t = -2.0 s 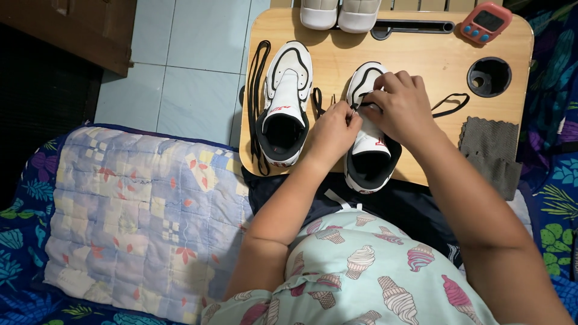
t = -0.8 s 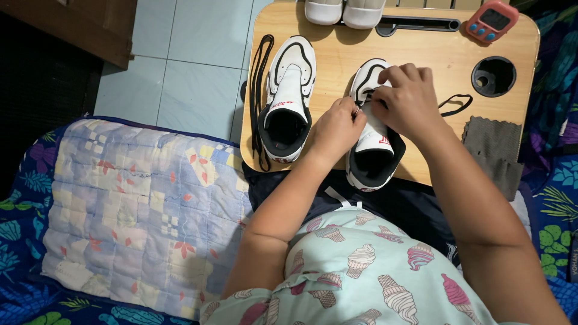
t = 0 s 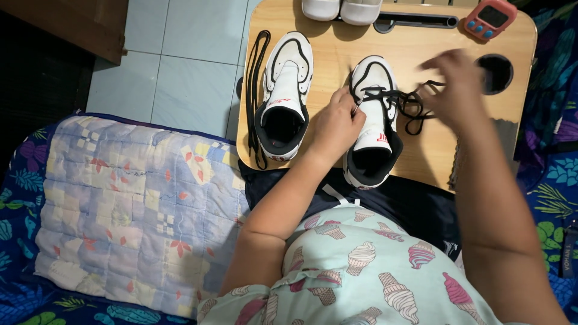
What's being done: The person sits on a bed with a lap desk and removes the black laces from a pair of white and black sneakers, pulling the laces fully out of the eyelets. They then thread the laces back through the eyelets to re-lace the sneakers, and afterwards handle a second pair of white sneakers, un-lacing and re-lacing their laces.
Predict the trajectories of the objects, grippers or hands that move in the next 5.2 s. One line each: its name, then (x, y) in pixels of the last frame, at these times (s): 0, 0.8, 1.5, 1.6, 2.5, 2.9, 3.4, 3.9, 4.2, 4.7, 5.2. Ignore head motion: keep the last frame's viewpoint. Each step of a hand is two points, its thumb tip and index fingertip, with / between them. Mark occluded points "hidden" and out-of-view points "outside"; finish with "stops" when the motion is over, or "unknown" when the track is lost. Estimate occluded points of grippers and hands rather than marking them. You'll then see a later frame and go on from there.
white and black sneaker: (373, 124) (372, 122) (372, 123) (372, 122) (374, 127) (372, 126) (374, 136) stops
black shoelace: (406, 101) (411, 97) (422, 85) (394, 96) (430, 94) (414, 92) (422, 99) (407, 100) (411, 100) (412, 101) (399, 102)
left hand: (360, 110)/(351, 110) (359, 109)/(351, 110) (356, 108)/(351, 106) (357, 107)/(351, 105) (378, 102)/(376, 101) (355, 83)/(353, 77) (377, 120)/(378, 107) (342, 89)/(344, 77) (376, 106)/(378, 104) (380, 115)/(377, 109) (352, 90)/(353, 91)
right hand: (422, 91)/(426, 77) (440, 77)/(446, 74) (380, 107)/(379, 102) (396, 105)/(393, 97) (383, 120)/(403, 115) (394, 116)/(408, 117) (391, 132)/(408, 128) (392, 131)/(409, 130) (390, 130)/(406, 128) (391, 127)/(407, 128) (394, 126)/(409, 128)

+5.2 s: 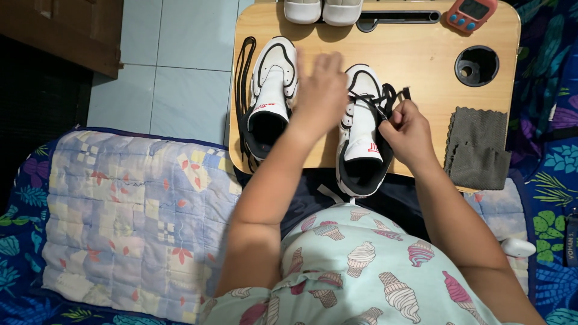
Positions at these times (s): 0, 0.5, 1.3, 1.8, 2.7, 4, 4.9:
black shoelace: (386, 97) (387, 100) (366, 99) (369, 100) (359, 100) (372, 101) (353, 95)
left hand: (339, 88)/(340, 90) (350, 94)/(355, 81) (307, 69)/(306, 72) (352, 104)/(357, 95) (312, 88)/(311, 86) (322, 79)/(328, 66) (361, 124)/(354, 108)
right hand: (383, 122)/(398, 124) (383, 122)/(397, 123) (384, 122)/(398, 123) (383, 122)/(397, 122) (383, 121)/(395, 122) (384, 118)/(380, 108) (372, 98)/(376, 94)

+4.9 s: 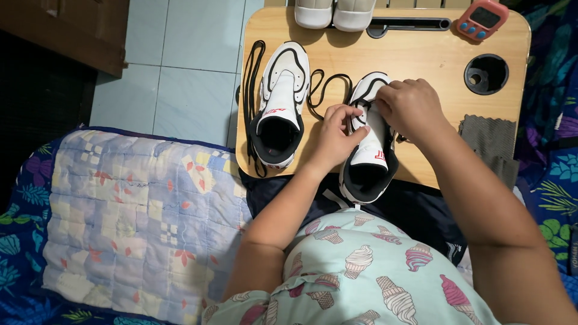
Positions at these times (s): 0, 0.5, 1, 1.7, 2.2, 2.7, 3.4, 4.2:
black shoelace: (359, 102) (396, 109) (399, 105) (393, 106) (368, 116) (366, 109) (412, 100) (399, 126)
left hand: (367, 131)/(360, 115) (369, 133)/(362, 117) (368, 133)/(354, 106) (331, 108)/(323, 83) (339, 149)/(321, 152) (364, 123)/(355, 91) (366, 123)/(356, 107) (370, 122)/(352, 97)
right hand: (379, 105)/(383, 102) (413, 71)/(418, 68) (459, 57)/(460, 57) (422, 89)/(420, 74) (376, 108)/(370, 99) (375, 99)/(373, 95) (492, 48)/(498, 43) (378, 100)/(372, 94)

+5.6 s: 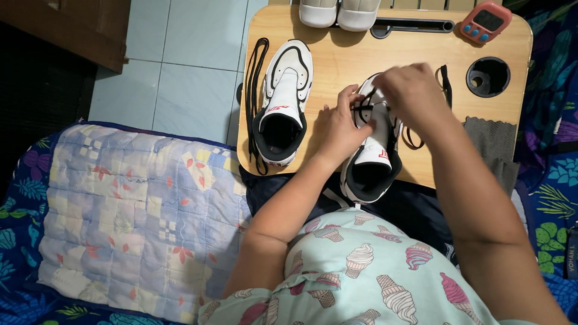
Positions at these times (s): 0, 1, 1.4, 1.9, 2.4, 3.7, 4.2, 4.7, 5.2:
black shoelace: (372, 97) (381, 102) (406, 100) (403, 129) (404, 137) (394, 150) (396, 152) (450, 142) (399, 163)
left hand: (371, 125)/(355, 88) (365, 103)/(366, 94) (358, 89)/(360, 82) (366, 115)/(366, 106) (383, 116)/(385, 109) (364, 111)/(374, 90) (385, 129)/(379, 92) (379, 130)/(376, 93) (376, 127)/(378, 93)
right hand: (385, 90)/(378, 85) (387, 96)/(387, 91) (416, 82)/(415, 79) (397, 116)/(398, 105) (400, 106)/(397, 97) (398, 112)/(406, 105) (417, 92)/(416, 96) outside/(575, 55) (393, 111)/(398, 102)

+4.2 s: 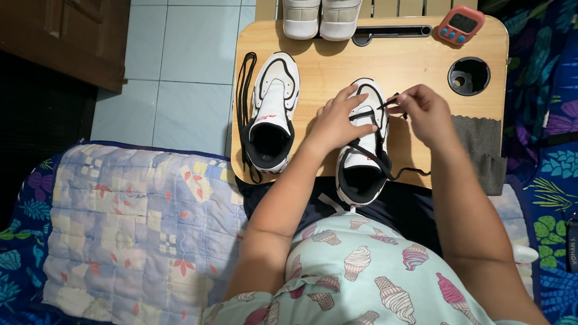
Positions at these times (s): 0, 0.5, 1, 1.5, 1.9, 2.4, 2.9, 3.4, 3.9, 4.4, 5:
black shoelace: (387, 153) (439, 141) (389, 164) (392, 164) (433, 133) (445, 125) (396, 152) (435, 134) (442, 126) stops
right hand: (402, 95)/(401, 98) (564, 48)/(548, 52) (380, 114)/(385, 105) (395, 99)/(400, 97) (464, 70)/(462, 77) (381, 113)/(386, 98) (400, 96)/(402, 99) (503, 58)/(497, 64) (381, 114)/(381, 104) (386, 110)/(387, 107) (386, 105)/(388, 104)

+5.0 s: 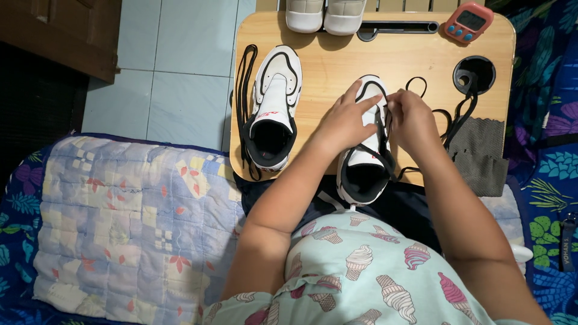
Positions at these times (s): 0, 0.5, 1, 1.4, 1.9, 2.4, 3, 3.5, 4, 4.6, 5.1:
black shoelace: (446, 126) (451, 124) (389, 100) (434, 143) (428, 143) (415, 121) (428, 124) (431, 117) (433, 115) (476, 42) (448, 63)
left hand: (374, 128)/(382, 93) (383, 121)/(380, 96) (384, 123)/(379, 96) (364, 107)/(366, 91) (341, 132)/(348, 118) (405, 92)/(398, 89) (423, 68)/(428, 59) (455, 80)/(464, 30) (447, 71)/(450, 58) outside (391, 106)/(402, 37)
right hand: (391, 102)/(393, 101) (385, 110)/(384, 103) (392, 87)/(395, 81) (438, 111)/(441, 109) (429, 111)/(431, 109) (426, 86)/(425, 82) (440, 71)/(438, 72) (464, 39)/(464, 42) (473, 37)/(469, 43) (540, 39)/(527, 62) outside/(542, 4)

